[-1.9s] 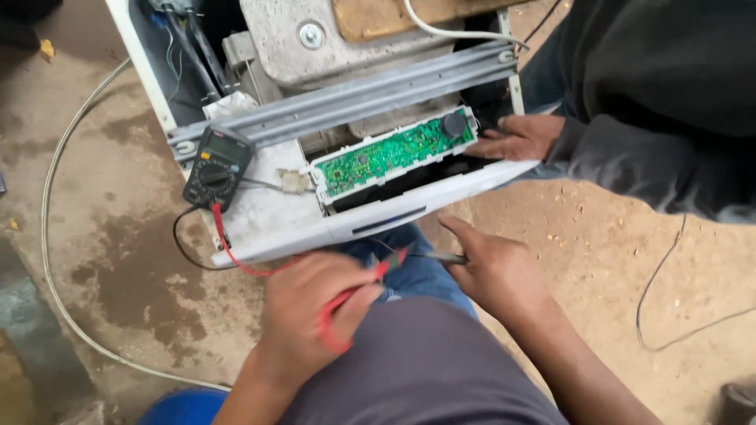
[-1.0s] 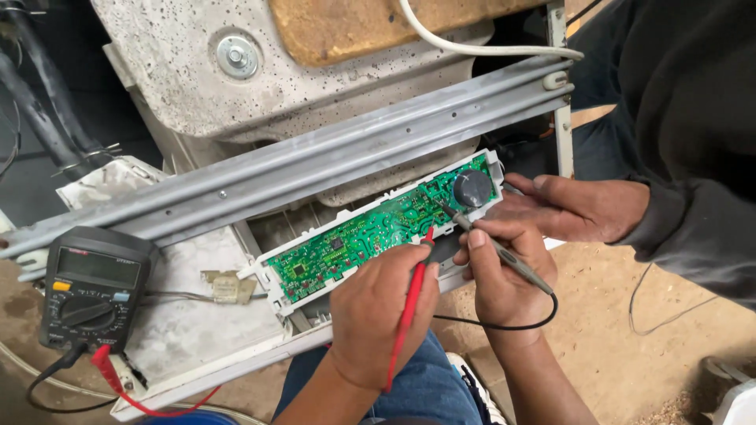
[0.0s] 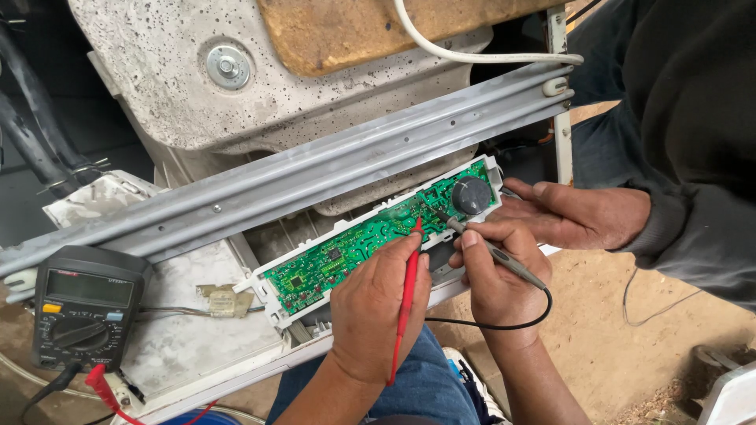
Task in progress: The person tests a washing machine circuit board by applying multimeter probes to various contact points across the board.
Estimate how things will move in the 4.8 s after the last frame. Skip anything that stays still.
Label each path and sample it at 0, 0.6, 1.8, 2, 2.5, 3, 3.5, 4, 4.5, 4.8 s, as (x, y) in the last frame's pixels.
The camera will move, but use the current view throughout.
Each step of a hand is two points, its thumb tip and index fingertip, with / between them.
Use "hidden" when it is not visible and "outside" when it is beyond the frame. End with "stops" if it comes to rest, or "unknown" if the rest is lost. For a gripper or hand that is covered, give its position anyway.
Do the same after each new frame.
red multimeter probe: (412, 267) (412, 268) (437, 257) (440, 255) (444, 255) (451, 253) (447, 248) (446, 249) (327, 350) (29, 386)
grey multimeter probe with black lead: (491, 249) (489, 246) (512, 200) (514, 197) (526, 185) (535, 187) (537, 187) (528, 191) stops
left hand: (426, 263)/(416, 239) (427, 263)/(416, 238) (445, 254)/(436, 240) (449, 254)/(437, 240) (444, 249)/(441, 242) (445, 245)/(442, 243) (444, 246)/(442, 245) (436, 245)/(437, 245) (336, 338)/(317, 322) (82, 370)/(42, 372)
right hand: (469, 235)/(472, 233) (468, 232)/(470, 230) (513, 202)/(510, 196) (515, 199)/(511, 191) (521, 187)/(521, 181) (518, 184)/(521, 185) (513, 183)/(516, 183) (500, 183)/(504, 187) (508, 181)/(507, 180) (508, 178)/(505, 174)

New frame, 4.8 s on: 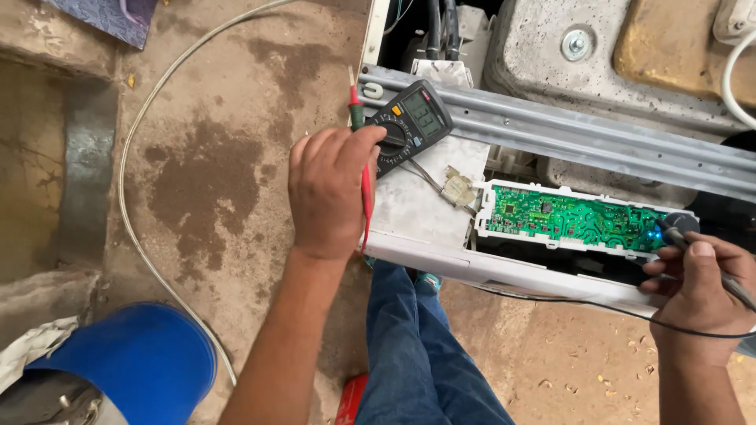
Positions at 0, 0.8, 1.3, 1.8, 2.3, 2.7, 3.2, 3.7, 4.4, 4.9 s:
red multimeter probe: (359, 132) (382, 132) (389, 138) (392, 138) (391, 132) (409, 151) (625, 264) (608, 259) stops
grey multimeter probe with black lead: (711, 268) (700, 263) (700, 269) (700, 267) (694, 263) (690, 280) (685, 299) (673, 290) (666, 283) (662, 281)
left hand: (381, 148)/(380, 128) (392, 144)/(399, 139) (395, 148)/(405, 134) (393, 150)/(406, 140) (393, 147)/(408, 135) (435, 175)/(436, 146) (634, 272)/(632, 255) (619, 264)/(613, 251) stops
right hand: (701, 249)/(694, 249) (691, 243)/(683, 244) (691, 247)/(686, 241) (688, 252)/(680, 253) (682, 248)/(672, 246) (679, 253)/(673, 243) (676, 275)/(674, 271) (658, 266)/(657, 262) (649, 261)/(649, 257) (646, 260)/(645, 256)

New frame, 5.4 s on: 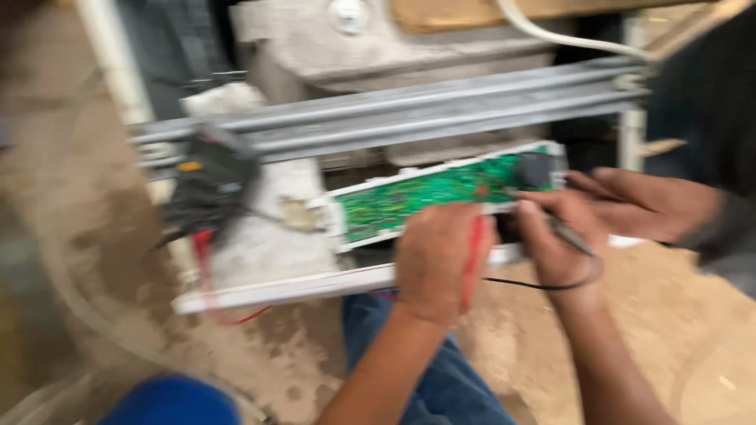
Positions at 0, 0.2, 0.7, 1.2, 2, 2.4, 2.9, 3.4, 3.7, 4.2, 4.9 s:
red multimeter probe: (477, 230) (488, 226) (489, 220) (489, 221) (488, 231) (496, 259) (520, 328) (606, 267) (555, 236) (546, 233) (541, 230)
grey multimeter probe with black lead: (555, 224) (563, 218) (565, 210) (564, 207) (566, 214) (570, 274) (557, 294) (469, 234) (474, 230) stops
left hand: (493, 228)/(480, 210) (500, 223)/(487, 221) (500, 217)/(487, 220) (500, 217)/(485, 218) (495, 222)/(484, 214) (512, 267)/(506, 245) (509, 300)/(529, 268) (498, 214)/(499, 188) (498, 214)/(493, 192) (497, 213)/(489, 188) (496, 214)/(487, 190)
right hand: (529, 205)/(529, 202) (540, 203)/(543, 210) (543, 199)/(543, 205) (540, 194)/(541, 203) (536, 200)/(537, 197) (535, 272)/(539, 235) (524, 333)/(528, 308) (678, 293)/(627, 216) (547, 217)/(538, 208) (527, 212)/(531, 213) (526, 213)/(530, 214)

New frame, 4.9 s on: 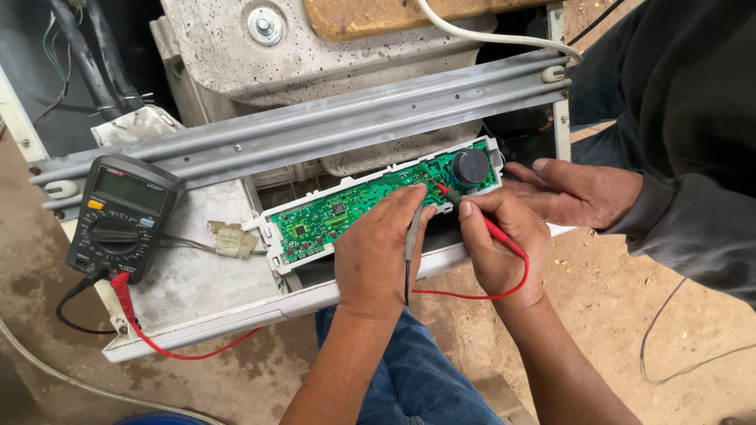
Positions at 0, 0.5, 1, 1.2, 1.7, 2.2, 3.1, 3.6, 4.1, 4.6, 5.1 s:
red multimeter probe: (482, 220) (477, 215) (489, 199) (489, 198) (489, 197) (474, 200) (478, 203) (476, 204) (479, 192) (480, 196) (480, 203)
grey multimeter probe with black lead: (413, 228) (407, 220) (421, 209) (421, 207) (418, 209) (401, 218) (404, 216) (403, 217) (406, 211) (410, 210) (350, 246)
left hand: (434, 212)/(422, 189) (426, 209)/(414, 186) (431, 201)/(423, 178) (430, 200)/(423, 177) (428, 200)/(420, 177) (423, 203)/(415, 182) (424, 200)/(413, 180) (422, 200)/(411, 178) (413, 197)/(407, 175) (414, 196)/(410, 175) (378, 222)/(371, 203)
right hand: (465, 204)/(469, 205) (461, 199)/(465, 201) (471, 185)/(477, 196) (472, 186)/(478, 197) (470, 187)/(478, 194) (458, 187)/(463, 192) (463, 186)/(463, 191) (460, 187)/(460, 192) (460, 178)/(465, 193) (458, 180)/(463, 195) (476, 191)/(460, 181)

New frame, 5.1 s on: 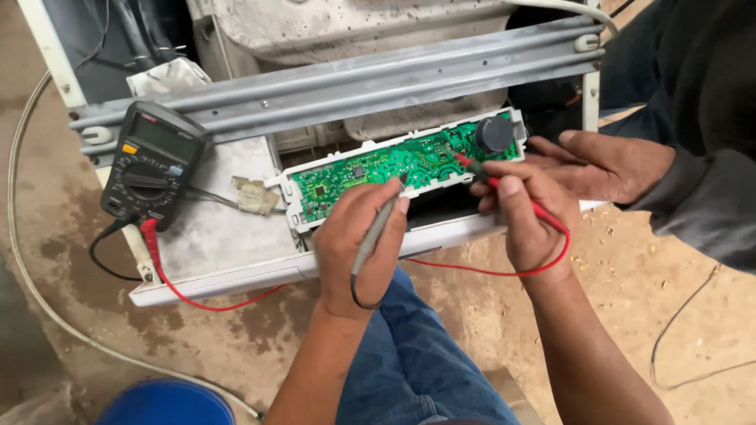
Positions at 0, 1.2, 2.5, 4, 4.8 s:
red multimeter probe: (510, 192) (493, 215) (489, 215) (516, 203) (514, 193)
grey multimeter probe with black lead: (377, 228) (412, 236) (416, 238) (425, 222) (427, 213)
left hand: (406, 205)/(400, 185) (430, 214)/(424, 192) (433, 216)/(426, 186) (433, 208)/(428, 191) (431, 203)/(427, 186)
right hand: (507, 180)/(490, 169) (468, 200)/(471, 196) (467, 201)/(472, 199) (489, 193)/(492, 196) (488, 183)/(493, 187)

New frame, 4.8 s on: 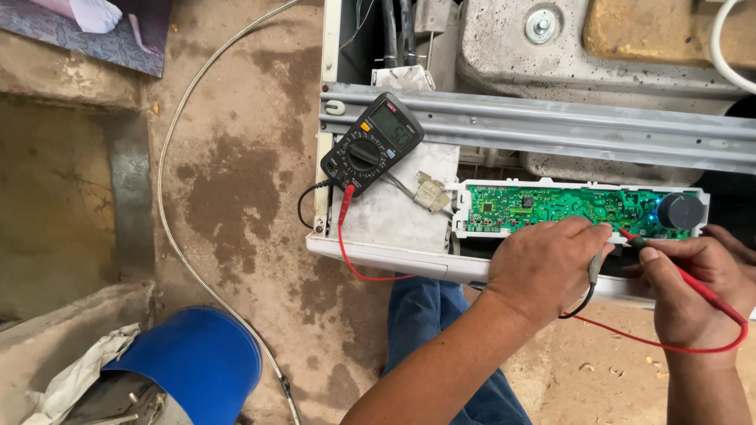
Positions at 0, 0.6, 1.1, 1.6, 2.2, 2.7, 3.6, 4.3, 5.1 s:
red multimeter probe: (678, 273) (683, 263) (652, 267) (657, 273) (653, 267) (653, 259) (662, 256) (651, 258) (641, 269)
grey multimeter probe with black lead: (597, 260) (602, 256) (572, 264) (578, 263) (578, 262) (563, 268) (580, 250) (564, 257) (564, 255)
left hand: (608, 253)/(606, 235) (604, 251)/(607, 236) (600, 252)/(599, 230) (602, 250)/(602, 229) (603, 248)/(600, 229) (594, 243)/(589, 231) (592, 243)/(588, 228) stops
right hand: (649, 253)/(653, 259) (657, 246)/(659, 255) (632, 248)/(633, 247) (631, 250)/(632, 249) (628, 247)/(628, 247) (629, 247)/(628, 244) (630, 241)/(632, 243) (634, 240)/(645, 235) (623, 251)/(633, 250)

